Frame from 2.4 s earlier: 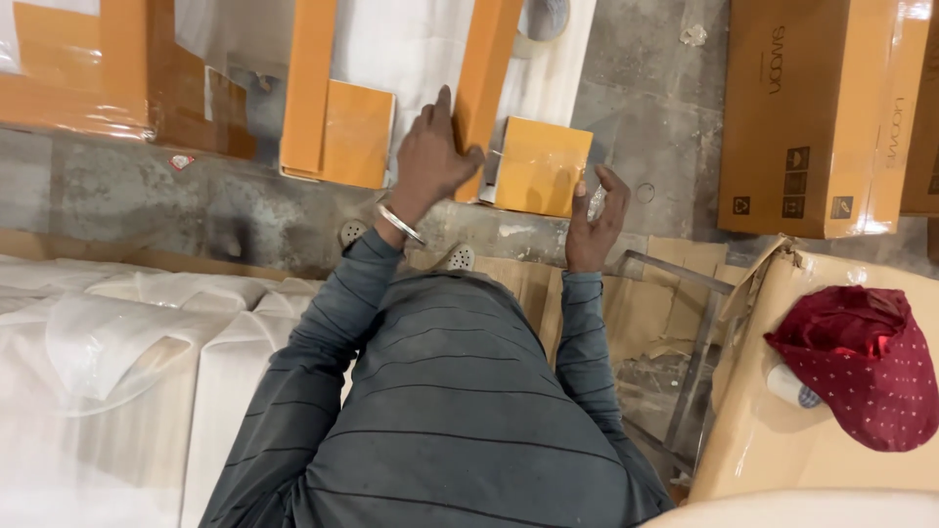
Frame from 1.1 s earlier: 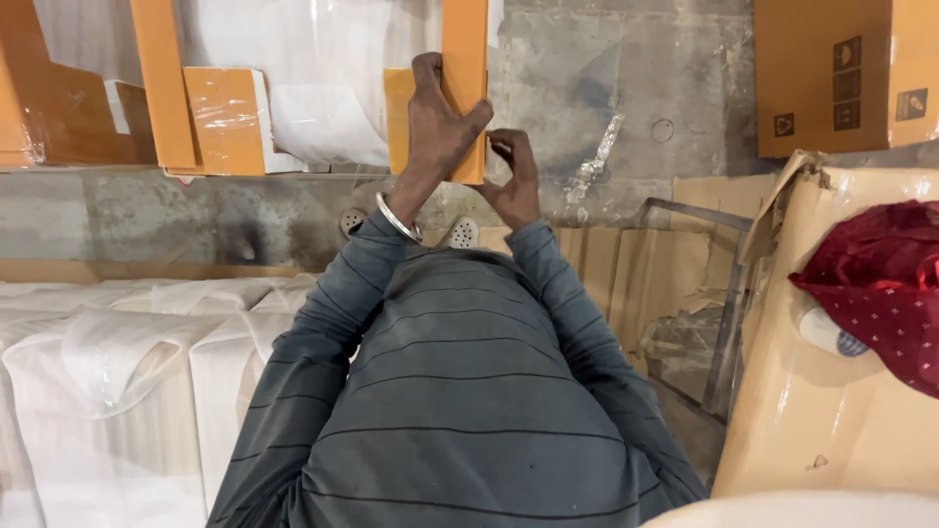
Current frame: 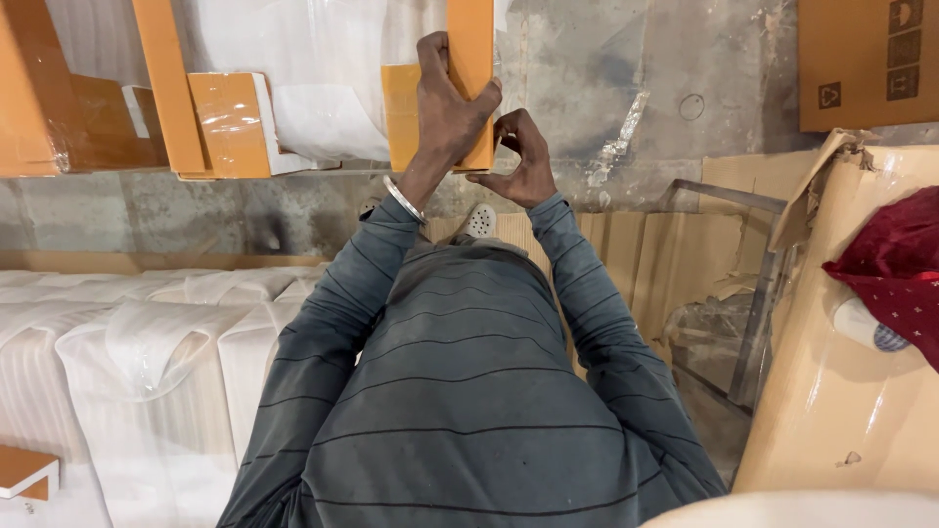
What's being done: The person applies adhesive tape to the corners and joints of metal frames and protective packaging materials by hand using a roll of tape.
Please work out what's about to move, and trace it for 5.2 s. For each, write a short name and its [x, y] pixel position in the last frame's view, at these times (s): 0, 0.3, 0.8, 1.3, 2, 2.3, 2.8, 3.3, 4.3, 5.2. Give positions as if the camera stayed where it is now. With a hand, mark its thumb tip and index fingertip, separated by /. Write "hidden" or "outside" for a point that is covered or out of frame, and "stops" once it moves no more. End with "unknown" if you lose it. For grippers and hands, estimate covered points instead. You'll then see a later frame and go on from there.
long orange cardboard edge protector: [471, 51] [472, 50] [459, 26] outside outside outside outside stops
short orange cardboard edge protector: hidden hidden hidden hidden hidden outside [277, 80] [282, 116] [351, 151] [348, 154]
left hand: [493, 82]/[451, 37] [495, 81]/[452, 38] [505, 114]/[496, 62] [513, 145]/[504, 95] [497, 114]/[493, 101] [480, 109]/[477, 95] [200, 83]/[229, 54] [159, 104]/[229, 68] [387, 68]/[373, 39] [342, 120]/[321, 89]
right hand: [467, 176]/[493, 130] [469, 178]/[497, 137] [482, 155]/[491, 125] [469, 136]/[468, 101] unknown

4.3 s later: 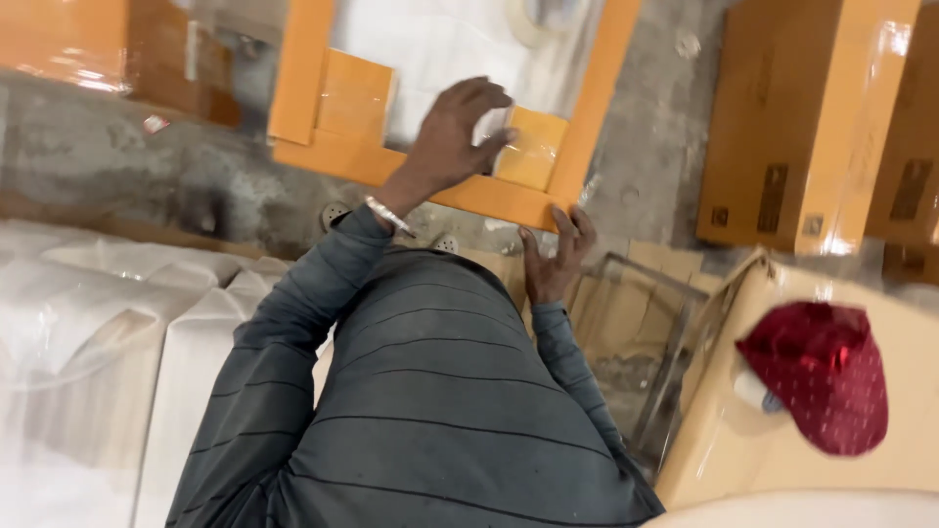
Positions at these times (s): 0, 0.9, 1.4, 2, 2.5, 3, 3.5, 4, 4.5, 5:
short orange cardboard edge protector: [418, 179] [427, 185] [400, 193] [402, 189] [367, 153] stops
roll of clear tape: [543, 15] [543, 15] [543, 15] [518, 29] [448, 119] [391, 167] [384, 188] [366, 158] [357, 148] [465, 182]
left hand: [511, 130]/[503, 99] [449, 158]/[439, 123] [295, 198]/[245, 155] [307, 192]/[252, 143] [354, 183]/[322, 145] [413, 186]/[386, 148] [342, 141]/[335, 145] [308, 118]/[312, 126] [326, 149]/[331, 126] [263, 75]/[256, 73]
right hand: [519, 231]/[547, 211] [518, 230]/[555, 215] [511, 243]/[552, 210] [505, 78]/[523, 49] [496, 145]/[492, 133] [434, 189]/[441, 176] [415, 199]/[420, 177] [365, 141]/[378, 146] [371, 138]/[384, 145] [467, 187]/[481, 169]

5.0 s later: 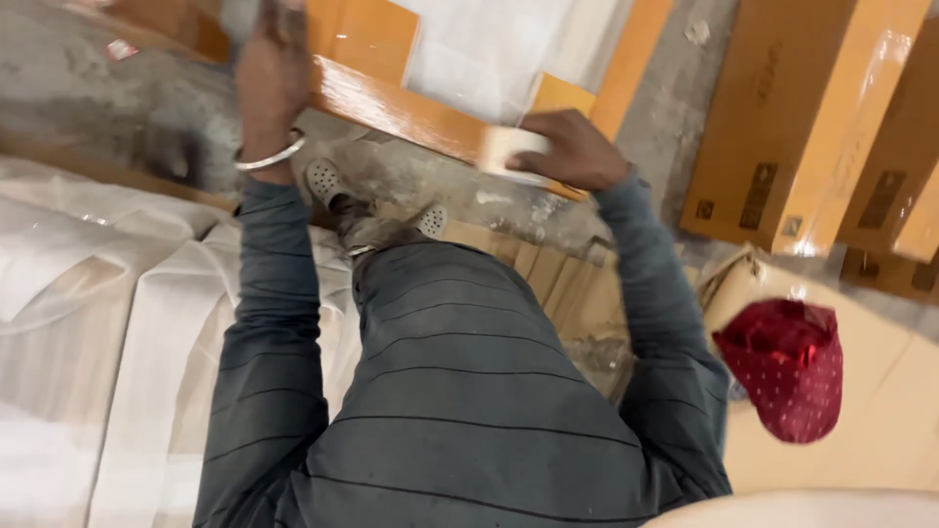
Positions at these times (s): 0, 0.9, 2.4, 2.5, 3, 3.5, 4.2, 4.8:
roll of clear tape: [512, 154] [543, 188] hidden hidden [588, 182] [483, 225] [387, 198] [370, 190]
left hand: [298, 6]/[283, 3] outside/[195, 31] [532, 174]/[531, 172] [534, 176]/[533, 172] [507, 198]/[519, 176] [469, 215]/[462, 192] [243, 74]/[258, 64] [342, 35]/outside
right hand: [506, 160]/[518, 143] [551, 167]/[567, 186] [520, 178]/[525, 172] [521, 178]/[527, 173] [591, 181]/[594, 170] [478, 214]/[478, 202] [376, 250]/[356, 236] [358, 230]/[335, 216]

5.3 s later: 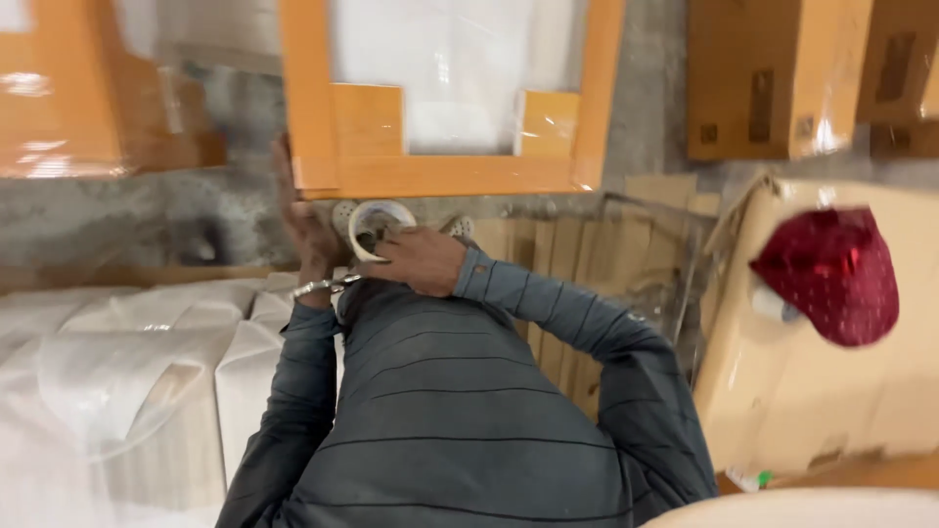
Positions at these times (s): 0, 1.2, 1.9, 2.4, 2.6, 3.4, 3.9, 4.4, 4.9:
roll of clear tape: [381, 230] [512, 75] [484, 57] [524, 81] [558, 113] [601, 171] [531, 145] [499, 190] [474, 202]
left hand: [313, 199]/[299, 138] [522, 175]/[456, 155] [465, 114]/[449, 83] [479, 101]/[473, 81] [481, 90]/[475, 46] [514, 12]/outside [522, 168]/[526, 151] [508, 186]/[498, 145] [500, 194]/[455, 155]
right hand: [402, 271]/[365, 265] [491, 127]/[494, 121] [471, 100]/[463, 85] [495, 112]/[490, 109] [544, 130]/[537, 126] [598, 164]/[595, 160] [546, 170]/[543, 163] [525, 180]/[511, 179] [520, 172]/[482, 128]

